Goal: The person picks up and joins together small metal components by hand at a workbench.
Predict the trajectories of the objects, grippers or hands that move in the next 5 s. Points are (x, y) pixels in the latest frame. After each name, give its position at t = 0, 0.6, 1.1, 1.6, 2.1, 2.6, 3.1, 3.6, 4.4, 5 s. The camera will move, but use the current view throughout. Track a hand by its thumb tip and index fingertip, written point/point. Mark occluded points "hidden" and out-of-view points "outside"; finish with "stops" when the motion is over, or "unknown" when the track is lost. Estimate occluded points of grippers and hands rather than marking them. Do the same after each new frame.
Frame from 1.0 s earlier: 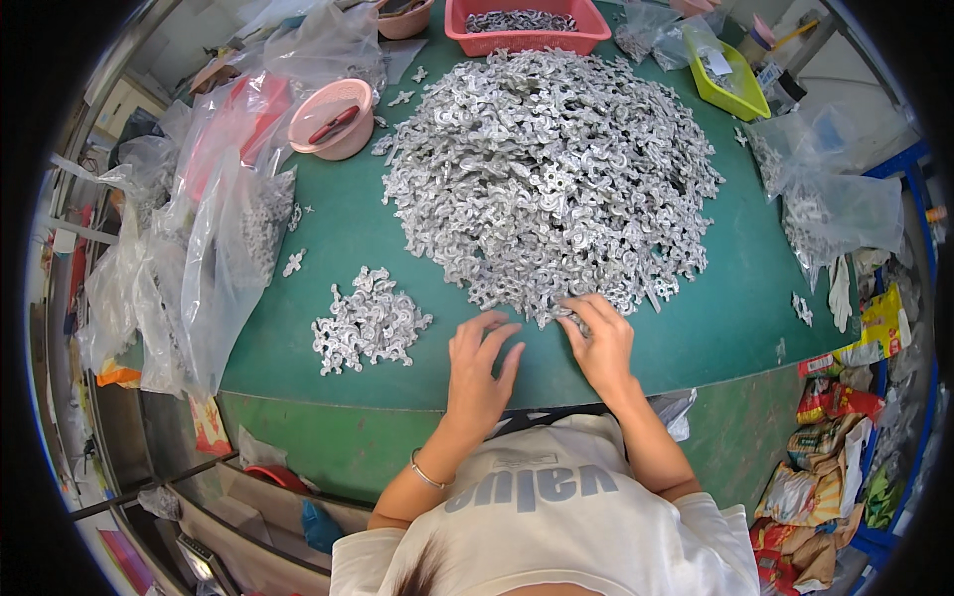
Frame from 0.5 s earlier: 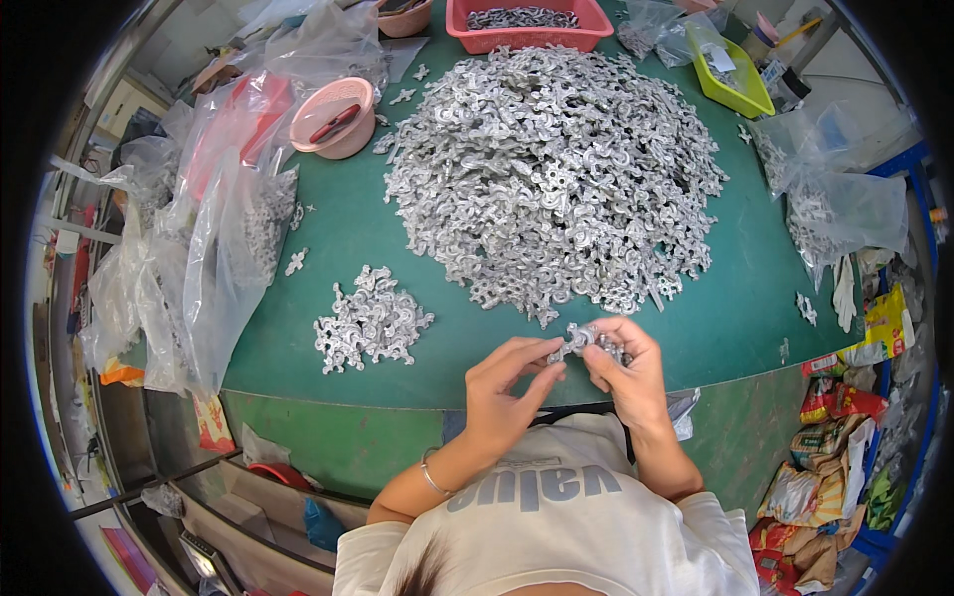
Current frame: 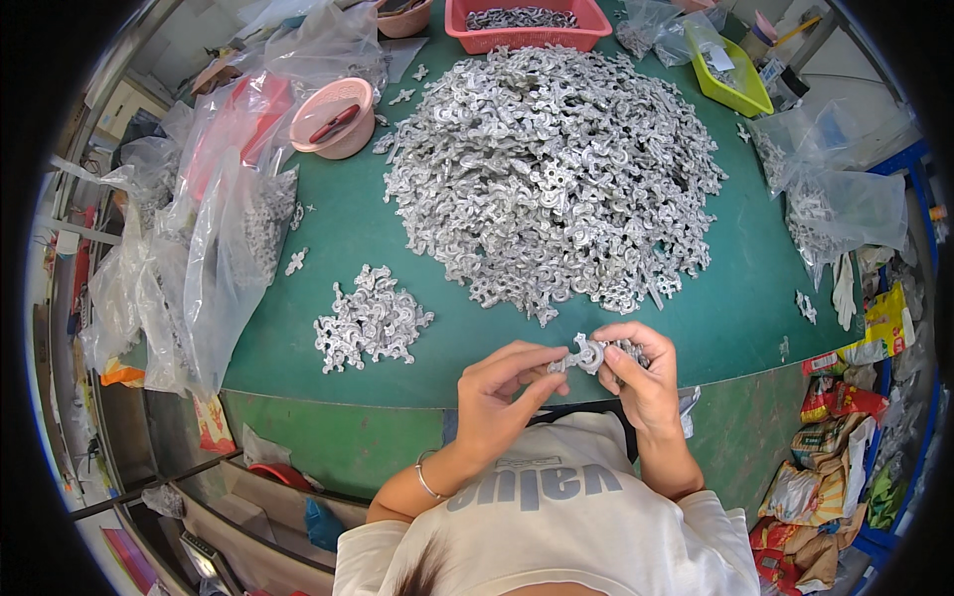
silver cross-shaped metal part: (583, 356) (586, 364) (591, 378) (592, 387) (590, 383) (584, 371) (477, 318) (415, 321) stops
silver cross-shaped metal part: hidden hidden hidden hidden hidden hidden hidden (577, 301) (580, 359) (584, 369)
handful of small metal pieces: (630, 352) (634, 358) (637, 365) (638, 371) (639, 369) (635, 366) (628, 328) (592, 314) (631, 356) (631, 357)
left hand: (557, 377)/(564, 351) (556, 384)/(563, 358) (562, 405)/(566, 377) (567, 419)/(567, 386) (564, 412)/(564, 384) (548, 385)/(556, 377) (460, 339)/(461, 333) (428, 341)/(424, 326) (557, 382)/(562, 350) (549, 379)/(560, 347)
right hand: (605, 350)/(595, 338) (608, 358)/(602, 347) (613, 370)/(607, 360) (617, 378)/(606, 367) (618, 377)/(606, 367) (609, 364)/(605, 366) (598, 326)/(598, 314) (576, 307)/(582, 298) (599, 352)/(594, 340) (605, 344)/(599, 359)

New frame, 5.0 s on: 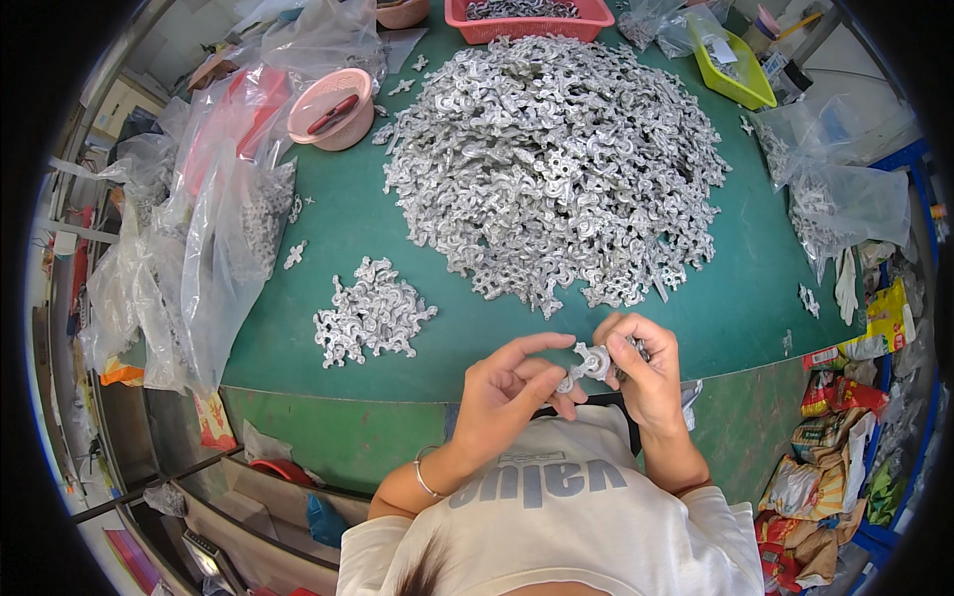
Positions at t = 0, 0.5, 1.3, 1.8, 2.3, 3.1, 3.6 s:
silver cross-shaped metal part: hidden hidden (545, 298) (544, 303) (556, 341) hidden hidden
handful of small metal pieces: (638, 350) (604, 369) (588, 310) (597, 319) (618, 351) (573, 319) (575, 317)
silver cross-shaped metal part: hidden hidden (505, 302) (507, 323) stops
left hand: (555, 372)/(566, 339) (572, 368)/(569, 324) (502, 316)/(503, 304) (516, 333)/(516, 303) (535, 350)/(544, 323) (389, 318)/(386, 296) (421, 308)/(416, 290)
right hand: (612, 337)/(606, 351) (609, 334)/(590, 328) (560, 313)/(564, 302) (570, 316)/(570, 319) (585, 355)/(585, 352) (561, 320)/(567, 299) (566, 315)/(570, 307)

